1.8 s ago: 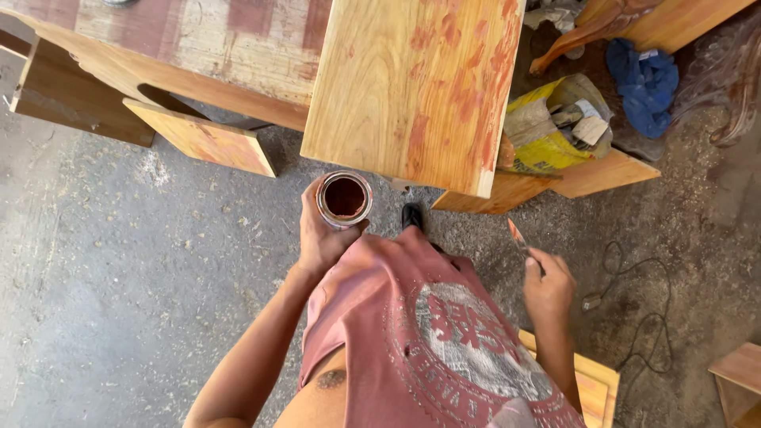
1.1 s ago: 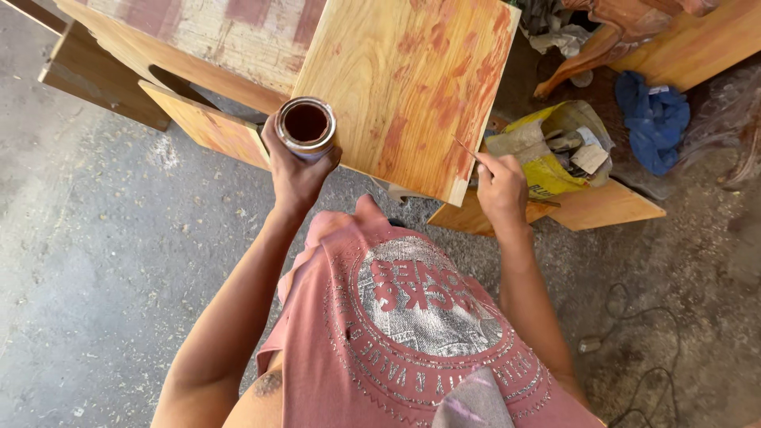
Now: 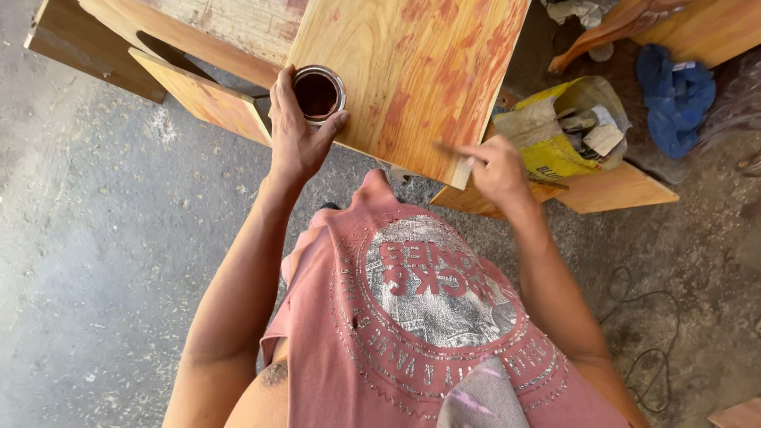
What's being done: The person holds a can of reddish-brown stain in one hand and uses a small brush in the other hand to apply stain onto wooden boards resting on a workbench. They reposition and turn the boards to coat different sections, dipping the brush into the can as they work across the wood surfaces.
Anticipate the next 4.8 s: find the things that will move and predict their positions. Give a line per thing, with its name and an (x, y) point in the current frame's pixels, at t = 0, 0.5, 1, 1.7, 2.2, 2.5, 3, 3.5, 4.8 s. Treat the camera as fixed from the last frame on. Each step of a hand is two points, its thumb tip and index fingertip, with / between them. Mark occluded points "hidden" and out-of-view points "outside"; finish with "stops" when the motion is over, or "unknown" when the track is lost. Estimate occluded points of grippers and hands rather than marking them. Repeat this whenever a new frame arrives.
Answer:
small dark-handled stain applicator: (454, 151) (453, 173) (439, 191) (468, 164) (437, 168) (426, 167) (409, 152) (391, 161) (386, 134)
right hand: (472, 152)/(464, 141) (462, 194)/(461, 176) (453, 206)/(451, 189) (470, 182)/(467, 166) (454, 177)/(448, 163) (447, 172)/(439, 158) (431, 154)/(423, 141) (413, 162)/(403, 150) (413, 132)/(396, 121)

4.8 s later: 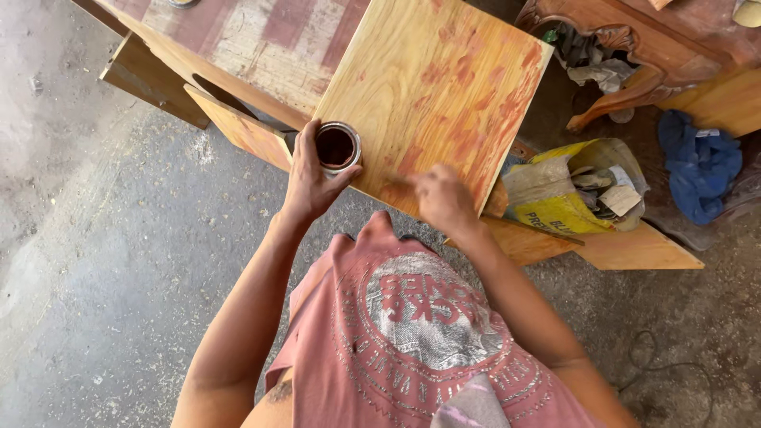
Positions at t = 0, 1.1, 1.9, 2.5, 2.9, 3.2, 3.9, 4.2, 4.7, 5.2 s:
open can of reddish-brown stain: (335, 147) (291, 6) (291, 6) (291, 6) (291, 6) (291, 6) (291, 6) (292, 10) (287, 46) (280, 50)
small dark-handled stain applicator: (402, 181) (497, 208) (513, 209) (525, 210) (503, 192) (509, 233) (492, 259) (466, 237) (386, 167) (364, 131)
wooden board with a pale edge strip: (430, 102) (430, 102) (427, 110) (517, 31) (453, 53) (437, 96) (424, 115) stops
left hand: (360, 170)/(313, 117) (322, 131)/(287, 77) (344, 172)/(352, 142) (393, 77)/(366, 65) (307, 4)/(302, 9) (300, 86)/(296, 96) (302, 79)/(289, 74) (319, 76)/(276, 14) (306, 80)/(279, 24) (315, 134)/(313, 112)
right hand: (427, 182)/(413, 170) (502, 226)/(507, 214) (492, 268)/(492, 256) (532, 212)/(528, 209) (508, 189)/(505, 186) (518, 232)/(520, 226) (500, 254)/(500, 252) (463, 244)/(459, 243) (390, 180)/(396, 173) (374, 147)/(378, 142)

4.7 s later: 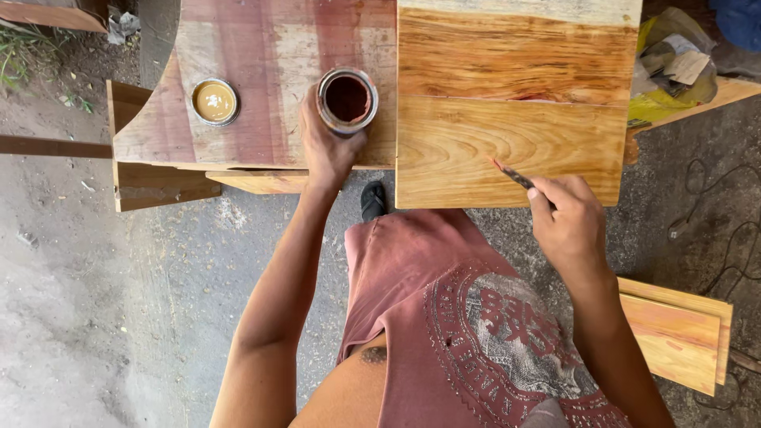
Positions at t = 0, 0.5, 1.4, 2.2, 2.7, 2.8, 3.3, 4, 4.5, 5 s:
open can of reddish-brown stain: (346, 102) (325, 105) (364, 113) (327, 110) (324, 108) (324, 108) (324, 108) (324, 108) (322, 105) (329, 77)
small dark-handled stain applicator: (520, 180) (479, 154) (470, 150) (529, 163) (599, 162) (595, 158) (550, 225) (543, 212) (515, 164) (475, 49)
wooden board with a pale edge strip: (514, 97) (513, 102) (512, 98) (512, 98) (512, 98) (514, 94) (534, 126) (519, 94) (487, 81) (487, 81)
left hand: (365, 121)/(313, 78) (407, 173)/(392, 152) (373, 133)/(329, 85) (347, 145)/(295, 108) (404, 211)/(380, 198) (411, 200)/(383, 195) (405, 137)/(361, 114) (458, 216)/(454, 214) (356, 124)/(285, 97) (354, 95)/(296, 80)
right hand: (534, 192)/(535, 181) (502, 167)/(502, 159) (496, 167)/(492, 147) (543, 179)/(547, 174) (602, 173)/(602, 176) (596, 169)/(594, 173) (557, 236)/(555, 239) (547, 225)/(543, 226) (527, 181)/(526, 173) (495, 60)/(490, 47)

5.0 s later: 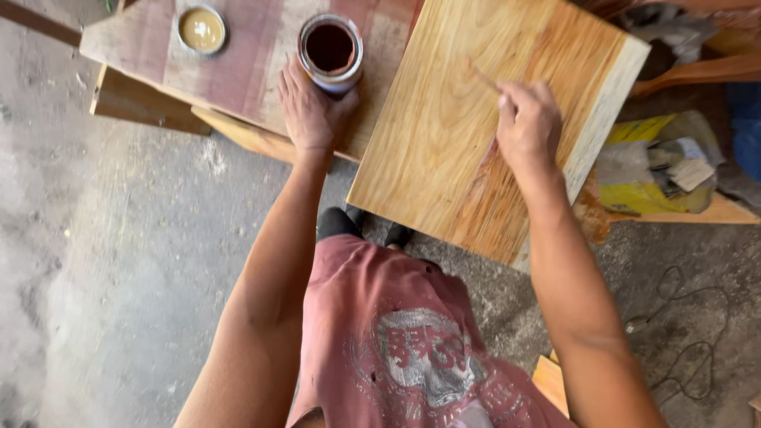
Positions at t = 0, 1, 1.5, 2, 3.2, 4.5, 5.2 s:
small dark-handled stain applicator: (489, 81) (475, 40) (489, 45) (438, 71) (428, 65) (446, 35) outside
right hand: (504, 98)/(504, 84) (488, 64)/(479, 50) (492, 69)/(485, 55) (466, 66)/(456, 54) (453, 55)/(441, 40) (472, 28)/(464, 13) outside

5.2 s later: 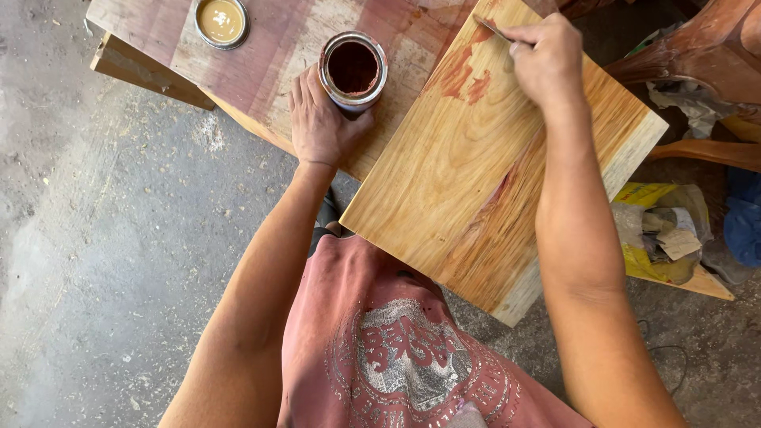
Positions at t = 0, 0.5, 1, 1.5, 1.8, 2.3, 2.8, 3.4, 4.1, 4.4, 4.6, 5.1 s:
open can of reddish-brown stain: (353, 73) (349, 70) (349, 69) (348, 71) (346, 69) (351, 63) (368, 69) (336, 228) (341, 122) (355, 97) stops
small dark-handled stain applicator: (493, 29) (525, 21) (509, 88) (496, 147) (439, 143) (391, 202) (509, 343) (343, 253) (459, 260) (438, 230) (448, 232) (448, 223)
left hand: (370, 105)/(320, 55) (372, 102)/(319, 56) (372, 101)/(318, 55) (369, 103)/(319, 57) (370, 99)/(318, 53) (374, 95)/(319, 49) (389, 105)/(344, 31) (325, 245)/(332, 193) (354, 154)/(325, 83) (376, 134)/(333, 59) stops
right hand: (511, 32)/(503, 10) (526, 14)/(527, 16) (509, 29)/(503, 8) (507, 162)/(504, 149) (446, 155)/(447, 142) (405, 220)/(399, 206) (508, 363)/(515, 345) (356, 282)/(367, 261) (461, 284)/(467, 267) (440, 248)/(444, 227) (452, 251)/(454, 231) (450, 243)/(453, 226)

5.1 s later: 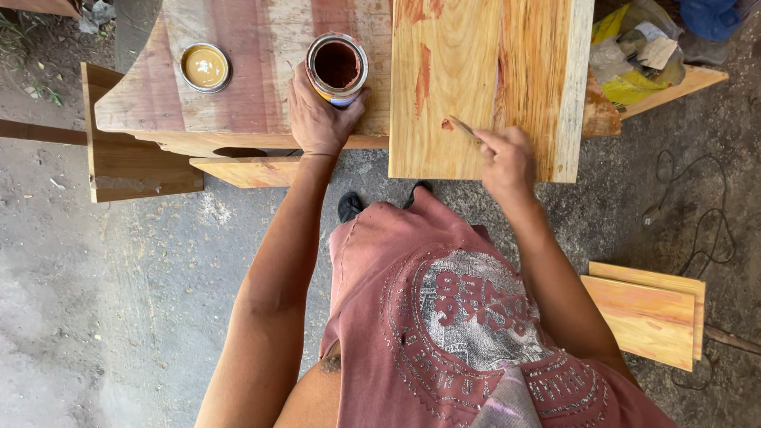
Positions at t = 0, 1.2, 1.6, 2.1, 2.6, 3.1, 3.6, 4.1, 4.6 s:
small dark-handled stain applicator: (467, 130) (427, 178) (455, 167) (437, 185) (418, 188) (448, 183) (402, 194) (471, 191) (448, 190)
right hand: (478, 144)/(473, 129) (448, 184)/(439, 176) (467, 176)/(459, 165) (450, 198)/(444, 182) (436, 199)/(430, 186) (448, 194)/(444, 181) (425, 202)/(418, 192) (478, 207)/(477, 187) (462, 206)/(457, 192)

